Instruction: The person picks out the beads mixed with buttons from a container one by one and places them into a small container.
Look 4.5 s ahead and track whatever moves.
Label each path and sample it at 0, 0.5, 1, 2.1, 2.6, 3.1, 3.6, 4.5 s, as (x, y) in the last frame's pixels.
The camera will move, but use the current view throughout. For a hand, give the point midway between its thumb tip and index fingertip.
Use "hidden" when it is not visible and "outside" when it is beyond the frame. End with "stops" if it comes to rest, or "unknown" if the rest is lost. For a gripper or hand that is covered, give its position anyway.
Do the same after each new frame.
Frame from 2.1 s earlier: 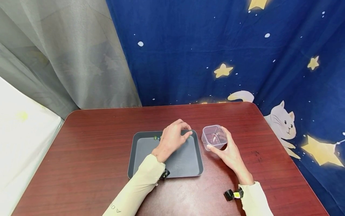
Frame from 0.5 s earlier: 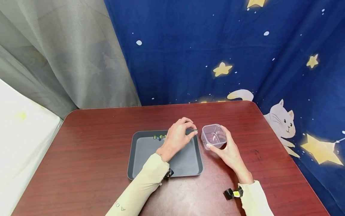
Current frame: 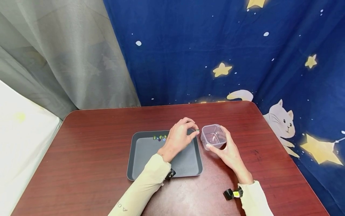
small green glass bead: (198, 130) (200, 130) (201, 131) (205, 133) (208, 134) (209, 135) (209, 135) (217, 139)
left hand: (195, 132) (197, 132) (199, 132) (202, 135) (205, 136) stops

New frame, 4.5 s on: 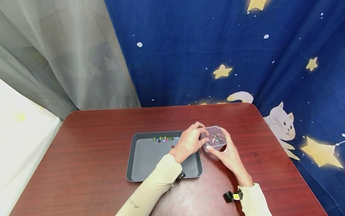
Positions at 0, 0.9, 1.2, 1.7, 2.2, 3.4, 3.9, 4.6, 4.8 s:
left hand: (205, 139) (203, 137) (201, 137) (196, 136) (194, 138) (187, 137) (182, 135) stops

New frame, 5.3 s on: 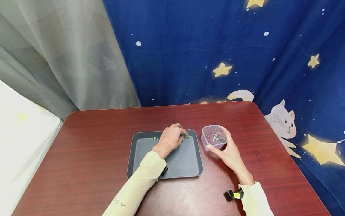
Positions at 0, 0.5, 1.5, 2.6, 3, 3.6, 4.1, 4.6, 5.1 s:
small dark red bead: hidden hidden hidden (186, 136) (189, 133) (191, 131) (195, 130) (197, 130) (199, 130)
left hand: (182, 137) (182, 138) (181, 138) (183, 137) (185, 135) (188, 132) (192, 131) (194, 131) (196, 131)

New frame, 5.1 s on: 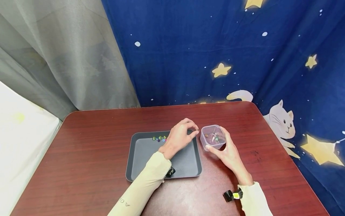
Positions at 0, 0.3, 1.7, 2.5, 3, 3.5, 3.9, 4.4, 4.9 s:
small dark red bead: (198, 130) (199, 130) (204, 132) (206, 133) (208, 134) stops
left hand: (195, 132) (197, 131) (201, 134) (204, 135) (206, 135) (206, 136) (205, 137) (204, 137) (201, 133)

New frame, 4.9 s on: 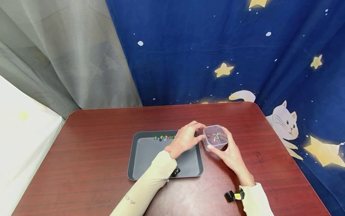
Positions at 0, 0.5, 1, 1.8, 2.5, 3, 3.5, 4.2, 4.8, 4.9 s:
left hand: (203, 133) (192, 133) (185, 134) (181, 135) (176, 135) (173, 136) (170, 137) (166, 137) stops

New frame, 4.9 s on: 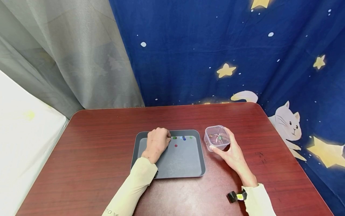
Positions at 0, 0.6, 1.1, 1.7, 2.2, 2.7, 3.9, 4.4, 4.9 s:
small translucent glass bead: hidden hidden (171, 136) (175, 134) (178, 131) (180, 130) (186, 129) (189, 129) (191, 129)
left hand: (167, 138) (167, 138) (168, 137) (171, 134) (174, 132) (177, 130) (183, 131) (186, 131) (189, 130)

